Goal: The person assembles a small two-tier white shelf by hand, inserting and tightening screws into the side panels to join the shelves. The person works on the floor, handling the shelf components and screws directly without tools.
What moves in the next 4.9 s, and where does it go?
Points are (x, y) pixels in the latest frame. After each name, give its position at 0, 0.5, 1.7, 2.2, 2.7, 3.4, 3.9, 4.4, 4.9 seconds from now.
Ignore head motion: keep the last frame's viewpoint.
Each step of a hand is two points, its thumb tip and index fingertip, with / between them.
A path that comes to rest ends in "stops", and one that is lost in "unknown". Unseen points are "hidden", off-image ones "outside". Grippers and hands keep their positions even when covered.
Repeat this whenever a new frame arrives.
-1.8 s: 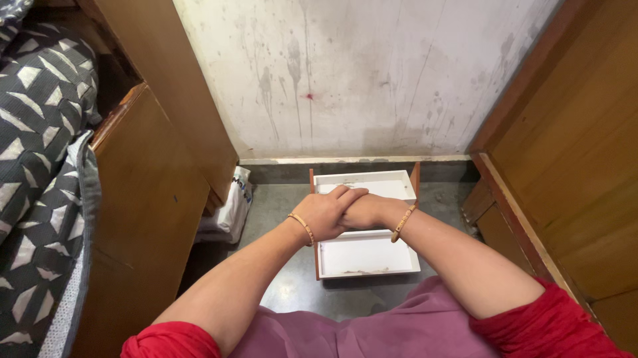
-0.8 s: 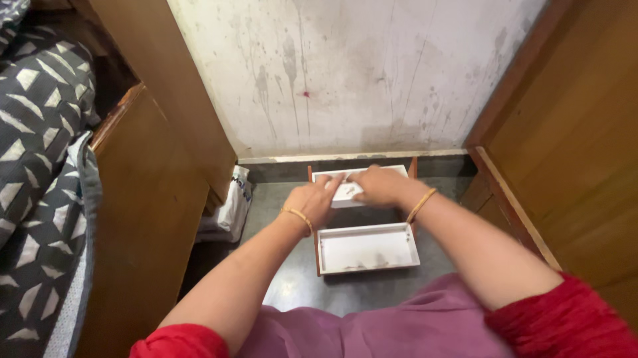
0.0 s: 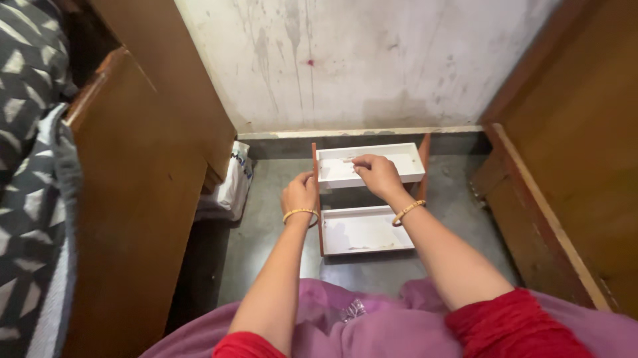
left hand: (311, 178)/(311, 174) (325, 178)/(309, 168) (323, 183)/(313, 170) stops
right hand: (356, 169)/(355, 161) (333, 164)/(330, 163) (329, 173)/(327, 170) stops

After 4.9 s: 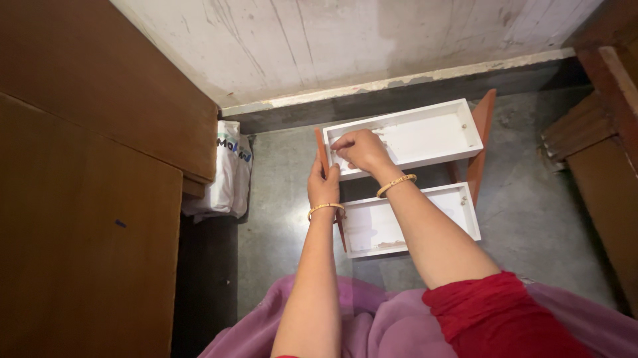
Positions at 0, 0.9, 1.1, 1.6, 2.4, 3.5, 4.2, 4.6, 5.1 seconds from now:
left hand: (335, 166)/(322, 149) (335, 166)/(323, 150) (335, 167)/(323, 150) (335, 167)/(323, 150) (336, 166)/(324, 150) (334, 168)/(322, 150) (335, 169)/(321, 151) (336, 169)/(324, 151) (334, 177)/(318, 162)
right hand: (339, 151)/(335, 147) (339, 153)/(336, 148) (338, 155)/(335, 151) (339, 153)/(336, 148) (340, 154)/(338, 150) (342, 152)/(338, 148) (340, 152)/(337, 148) (337, 155)/(336, 150) (336, 164)/(335, 158)

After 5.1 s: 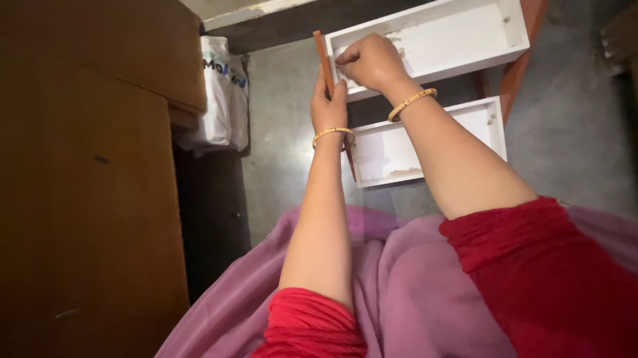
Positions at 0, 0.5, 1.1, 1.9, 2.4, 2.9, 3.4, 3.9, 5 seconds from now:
right hand: (344, 68)/(343, 61) (345, 65)/(344, 55) (350, 69)/(347, 63) (345, 68)/(343, 60) (348, 68)/(346, 60) (348, 70)/(345, 61) (350, 66)/(344, 56) (353, 62)/(345, 48) (345, 66)/(345, 63)

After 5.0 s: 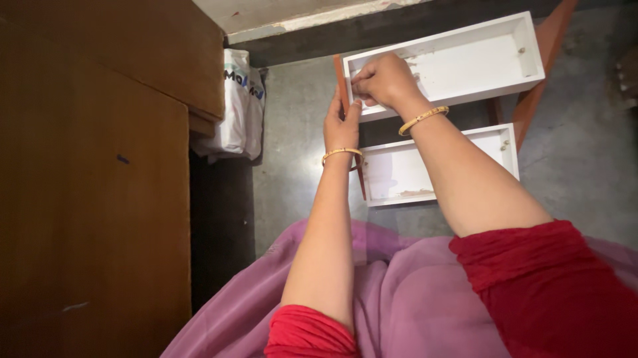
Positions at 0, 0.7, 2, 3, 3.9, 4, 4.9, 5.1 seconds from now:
white two-tier shelf with brown side panels: (444, 113) (451, 113) (450, 115) (450, 115) (440, 99) (439, 95) stops
left hand: (358, 100)/(342, 82) (339, 96)/(347, 87) (325, 168)/(326, 165) (320, 148)/(318, 143) (354, 102)/(345, 98) (353, 99)/(343, 95) (351, 95)/(340, 89) (351, 96)/(341, 90)
right hand: (358, 86)/(357, 84) (369, 87)/(370, 88) (324, 154)/(320, 152) (326, 151)/(329, 152) (365, 93)/(372, 98) (365, 91)/(369, 94) (358, 87)/(362, 82) (363, 87)/(362, 85)

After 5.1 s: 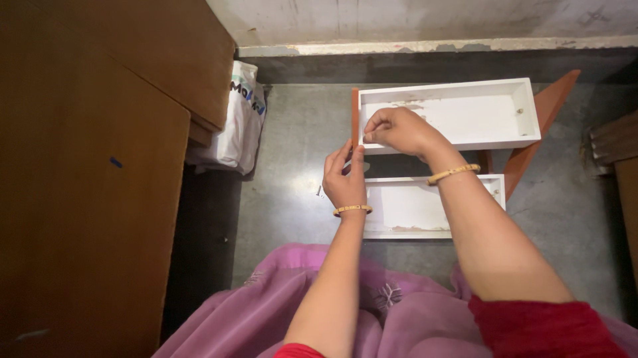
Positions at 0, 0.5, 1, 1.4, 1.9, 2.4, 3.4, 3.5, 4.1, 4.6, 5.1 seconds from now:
right hand: (372, 140)/(371, 137) (375, 146)/(374, 144) (373, 147)/(371, 147) (373, 146)/(370, 148) (371, 151)/(372, 145) (371, 151)/(370, 145) (369, 151)/(371, 138) (368, 151)/(371, 138) (372, 150)/(374, 135) (375, 152)/(373, 153) (373, 152)/(372, 149)

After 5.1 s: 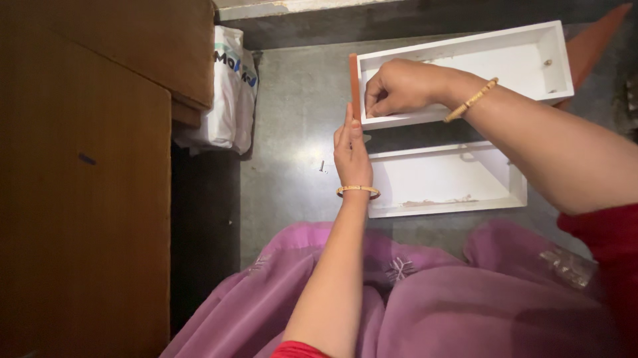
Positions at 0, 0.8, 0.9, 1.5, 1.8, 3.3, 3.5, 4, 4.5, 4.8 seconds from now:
white two-tier shelf with brown side panels: (455, 121) (457, 118) (456, 117) (465, 118) (466, 119) (520, 155) (521, 162) (520, 183) stops
left hand: (355, 123)/(350, 107) (356, 120)/(348, 102) (356, 120)/(349, 103) (358, 117)/(355, 100) (353, 92)/(360, 78) (400, 121)/(400, 82) (400, 132)/(400, 92) (390, 155)/(395, 114) (385, 150)/(389, 115) (384, 151)/(385, 118)
right hand: (373, 113)/(372, 110) (371, 121)/(370, 118) (372, 123)/(370, 117) (388, 126)/(384, 115) (385, 112)/(386, 103) (416, 124)/(414, 111) (421, 130)/(417, 125) (409, 151)/(405, 137) (410, 145)/(400, 135) (402, 152)/(401, 144)

